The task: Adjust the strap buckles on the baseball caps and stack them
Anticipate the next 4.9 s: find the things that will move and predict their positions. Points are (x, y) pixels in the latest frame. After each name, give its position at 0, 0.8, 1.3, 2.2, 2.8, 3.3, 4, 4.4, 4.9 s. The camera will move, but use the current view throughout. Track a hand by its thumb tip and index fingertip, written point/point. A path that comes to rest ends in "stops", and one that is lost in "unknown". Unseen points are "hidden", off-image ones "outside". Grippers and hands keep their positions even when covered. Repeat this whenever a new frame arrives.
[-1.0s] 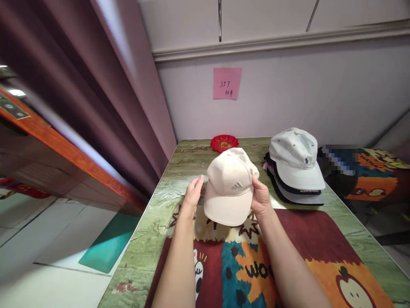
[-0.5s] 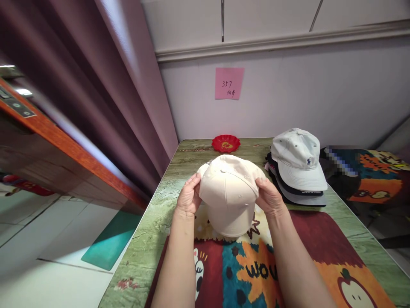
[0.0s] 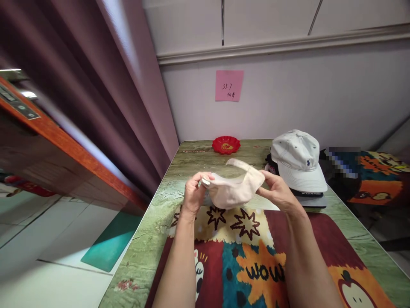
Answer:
cream baseball cap: (233, 186) (227, 198) (229, 192) (233, 189) (236, 188) (235, 189) (234, 190) stops
left hand: (211, 181)/(210, 182) (219, 192)/(224, 192) (222, 192)/(230, 191) (233, 189)/(237, 183) (231, 183)/(228, 177) (231, 185)/(225, 177) (233, 187)/(231, 180) (233, 190)/(235, 185) (229, 190)/(228, 184)
right hand: (251, 190)/(250, 181) (236, 213)/(243, 212) (236, 190)/(239, 194) (237, 177)/(240, 187) (253, 167)/(245, 170) (243, 176)/(241, 181) (237, 182)/(242, 191) (235, 184)/(239, 192) (241, 186)/(243, 192)

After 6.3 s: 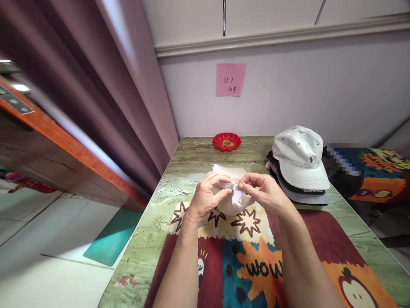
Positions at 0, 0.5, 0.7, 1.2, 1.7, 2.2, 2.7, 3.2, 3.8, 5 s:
cream baseball cap: (233, 190) (233, 190) (234, 190) (233, 190) (232, 190) (232, 194) (235, 196) (234, 183) (231, 196) (229, 166)
left hand: (231, 190)/(232, 183) (233, 192)/(233, 187) (238, 194)/(235, 184) (234, 190)/(231, 188) (227, 186)/(225, 189) (225, 188)/(222, 195) (203, 192)/(214, 183) (203, 172)/(205, 178) (192, 177)/(218, 171) (214, 172)/(216, 167)
right hand: (239, 185)/(242, 191) (234, 186)/(238, 192) (232, 187)/(236, 195) (234, 186)/(235, 192) (234, 184)/(235, 188) (240, 184)/(240, 188) (268, 191)/(255, 179) (255, 176)/(250, 174) (264, 168)/(255, 164) (265, 159)/(248, 160)

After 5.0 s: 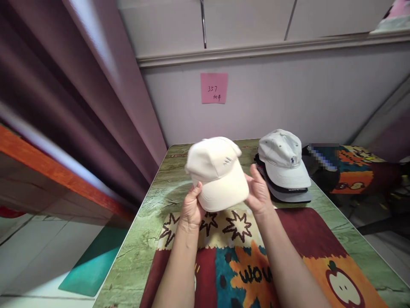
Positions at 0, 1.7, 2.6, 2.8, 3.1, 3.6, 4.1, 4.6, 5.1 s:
cream baseball cap: (217, 173) hidden (284, 153) stops
left hand: (202, 181)/(204, 175) (221, 185)/(220, 186) (219, 185)/(218, 187) (219, 184)/(217, 187) (218, 184)/(217, 186) (215, 183)/(204, 172) (217, 193)/(202, 165) (214, 178)/(202, 154) (208, 177)/(198, 154)

